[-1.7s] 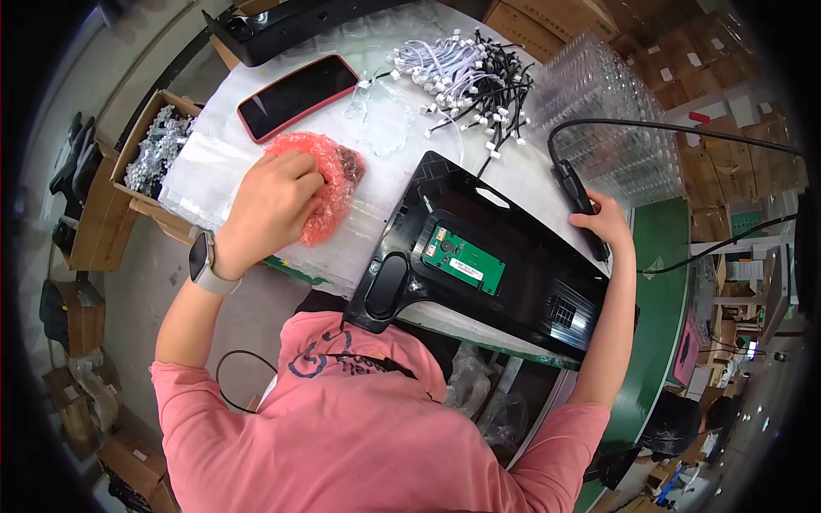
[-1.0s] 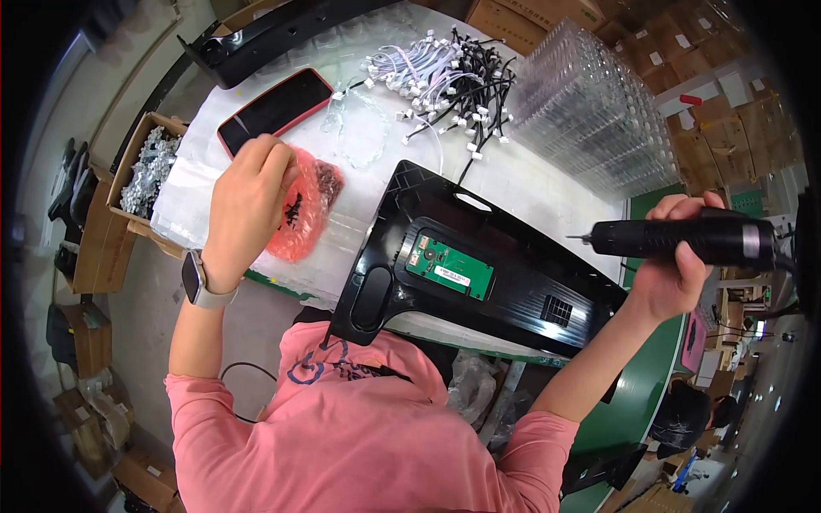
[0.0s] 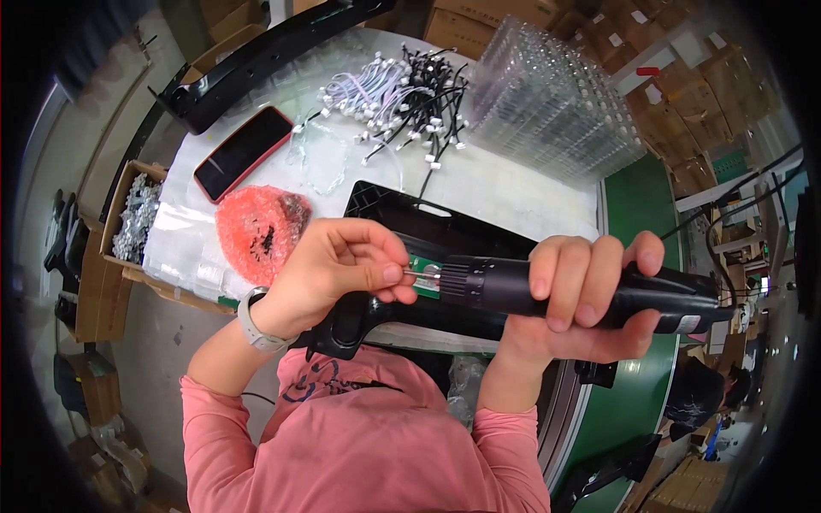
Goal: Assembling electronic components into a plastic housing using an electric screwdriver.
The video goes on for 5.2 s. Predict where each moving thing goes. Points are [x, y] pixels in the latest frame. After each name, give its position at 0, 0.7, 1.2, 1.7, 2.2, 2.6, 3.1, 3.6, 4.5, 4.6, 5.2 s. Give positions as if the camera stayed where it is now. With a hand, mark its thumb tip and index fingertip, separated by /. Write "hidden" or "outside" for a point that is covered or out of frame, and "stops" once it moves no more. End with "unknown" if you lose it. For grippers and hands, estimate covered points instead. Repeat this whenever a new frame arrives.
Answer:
black electric screwdriver: [571, 292] [628, 338] [618, 343] [615, 346] [576, 319] [540, 263] [514, 237] [509, 232] [501, 209] [501, 204] [555, 199]
small green circuit board: hidden hidden hidden [534, 126] [447, 190] [423, 243] [420, 253] [421, 253] hidden hidden [425, 250]
left hand: [397, 271]/[403, 260] [586, 86]/[573, 76] [579, 86]/[568, 73] [542, 139]/[542, 131] [430, 200]/[439, 191] [426, 232]/[430, 231] [417, 237]/[427, 235] [420, 245]/[434, 238] [414, 247]/[456, 233] [417, 247]/[454, 235] [446, 113]/[446, 108]
right hand: [652, 330]/[652, 257] [638, 358]/[645, 318] [620, 361]/[630, 321] [627, 365]/[634, 323] [609, 345]/[614, 285] [557, 301]/[552, 213] [502, 246]/[519, 177] [512, 248]/[502, 185] [440, 227]/[450, 174] [438, 229]/[447, 170] [539, 206]/[547, 185]

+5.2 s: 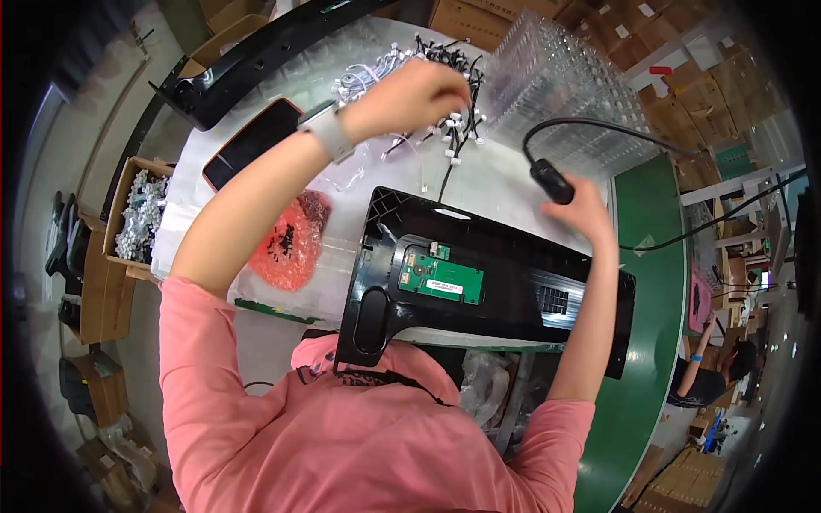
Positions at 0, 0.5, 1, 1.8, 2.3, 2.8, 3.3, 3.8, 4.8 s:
short white ribbon cable: hidden [486, 66] [518, 140] [494, 171] [451, 265] [428, 259] [437, 261] [446, 258] [416, 241]
left hand: [462, 110]/[462, 104] [465, 67]/[469, 62] [534, 104]/[535, 92] [503, 178]/[500, 160] [441, 243]/[480, 226] [387, 250]/[391, 246] [413, 247]/[414, 244] [424, 260]/[428, 250] [428, 205]/[426, 195]
right hand: [549, 202]/[557, 180] [550, 216]/[556, 194] [505, 203]/[464, 195] [503, 218]/[485, 232] [468, 238]/[479, 260] [471, 271]/[477, 272] [470, 266]/[476, 247] [463, 261]/[463, 243] [447, 251]/[454, 247]

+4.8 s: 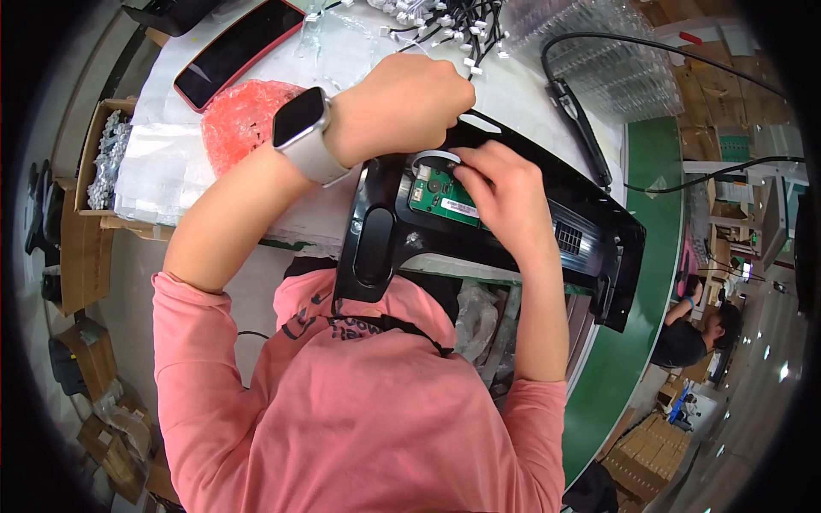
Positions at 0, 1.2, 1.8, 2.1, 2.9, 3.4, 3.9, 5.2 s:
black plastic housing with green board: [494, 212] [509, 213] [507, 208] [505, 207] [638, 367] [626, 421] stops
black plastic housing with green board: [173, 13] [173, 13] [173, 13] [173, 13] [173, 13] [173, 13] outside [569, 250]
left hand: [446, 116]/[443, 105] [447, 107]/[446, 96] [444, 110]/[440, 99] [455, 105]/[463, 66] [632, 370]/[615, 332] [588, 123]/[602, 107] outside [367, 67]/[385, 1]
right hand: [464, 170]/[474, 167] [496, 317]/[506, 307] [484, 234]/[491, 230] [491, 246]/[494, 235] [449, 358]/[449, 341] [476, 338]/[476, 327] [466, 273]/[460, 264] [533, 138]/[530, 115]

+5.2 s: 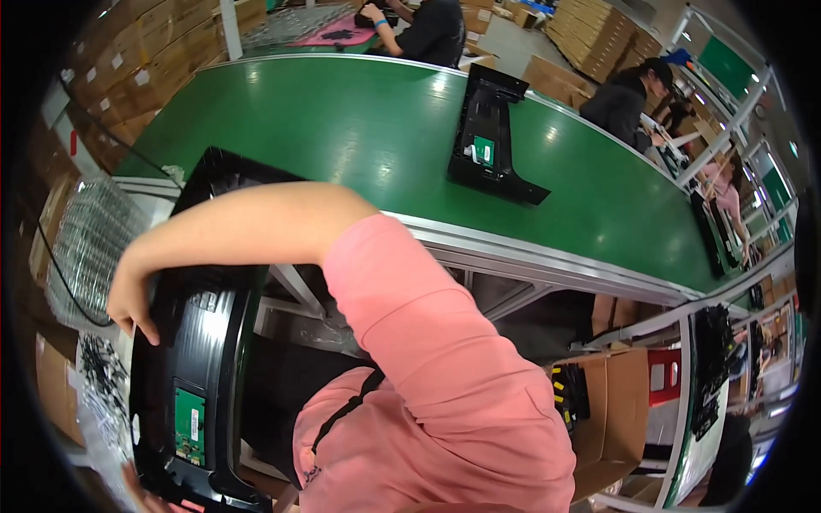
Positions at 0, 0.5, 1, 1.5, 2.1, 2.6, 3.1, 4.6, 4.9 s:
black electric screwdriver: [159, 264] [159, 264] [157, 248] [154, 255] [156, 256] [58, 242] [78, 299] [179, 236] [173, 229]
left hand: [144, 477]/[116, 463] [164, 479]/[146, 469] [178, 503]/[168, 505] [174, 480]/[173, 483] [161, 484]/[160, 479] [152, 479]/[146, 469] [146, 418]/[147, 407] [72, 349]/[65, 339] [55, 251]/[54, 252]
right hand: [158, 342]/[149, 335] [125, 335]/[123, 319] [138, 307]/[133, 301] [135, 304]/[129, 296] [152, 298]/[143, 281] [71, 281]/[70, 255] [61, 311]/[66, 294] [102, 223]/[85, 229] [109, 248]/[94, 241]

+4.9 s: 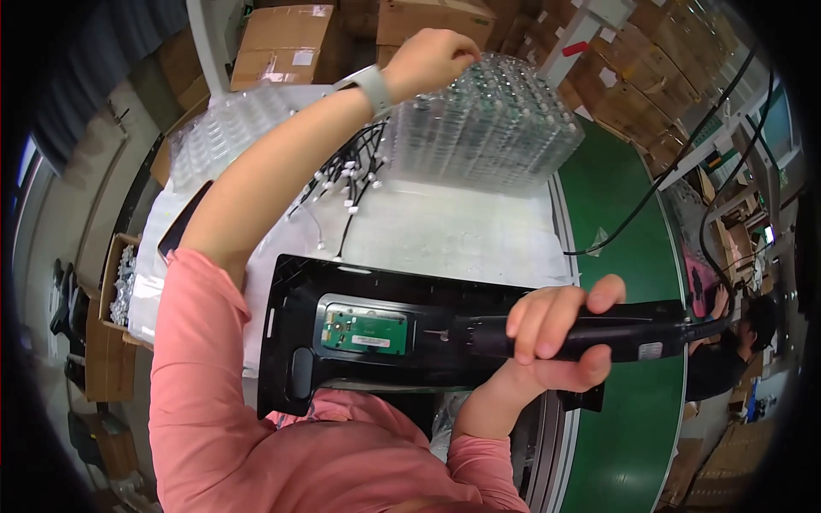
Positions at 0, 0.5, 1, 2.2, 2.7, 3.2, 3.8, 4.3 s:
black electric screwdriver: [577, 333] [576, 314] [556, 311] [431, 325] [408, 330] [391, 320] [368, 305] [385, 296]
small green circuit board: hidden hidden [421, 121] [357, 317] [358, 319] [359, 318] hidden hidden
left hand: [473, 62]/[468, 57] [500, 84]/[481, 69] [417, 125]/[413, 124] [349, 305]/[356, 304] [355, 304]/[363, 303] [350, 303]/[375, 295] [355, 313]/[401, 283] [354, 314]/[394, 299]
right hand: [607, 358]/[603, 293] [584, 327]/[577, 266] [600, 312]/[582, 252] [425, 351]/[407, 268] [399, 356]/[380, 281] unknown

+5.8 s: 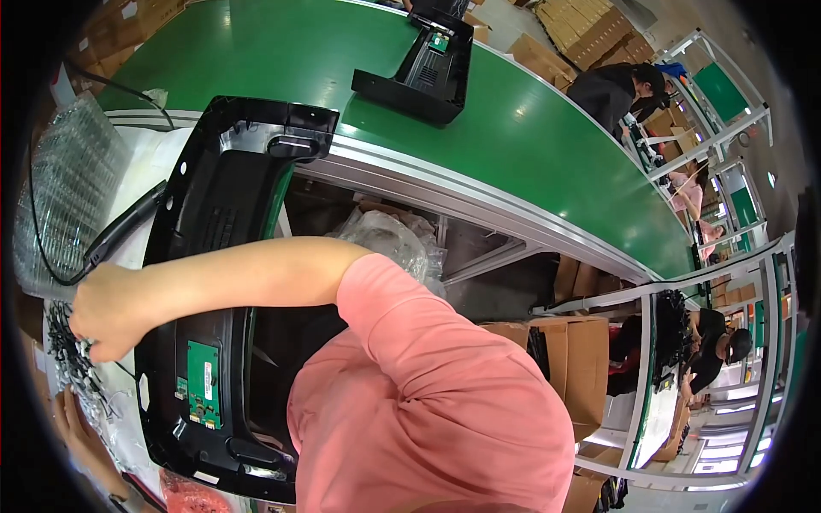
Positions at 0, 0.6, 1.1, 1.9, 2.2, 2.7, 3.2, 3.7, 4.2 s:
black plastic housing with green board: [212, 308] [212, 308] [212, 308] [212, 308] [212, 308] [218, 328] [209, 357] [214, 361] [217, 309]
short white ribbon cable: hidden [114, 368] [194, 406] [200, 412] [182, 411] [185, 385] [196, 389] [200, 395] [193, 400]
left hand: [71, 403]/[63, 389] [132, 388]/[122, 378] [186, 425]/[173, 416] [180, 411]/[174, 406] [175, 419]/[170, 400] [164, 406]/[157, 403] [139, 442]/[136, 447] [147, 448]/[144, 453] [157, 378]/[153, 386]
right hand: [103, 351]/[99, 336] [141, 375]/[148, 359] [177, 392]/[178, 381] [192, 335]/[183, 324] [184, 381]/[163, 380] [178, 371]/[168, 374] [181, 376]/[178, 382] [190, 383]/[186, 387] [204, 365]/[201, 362]

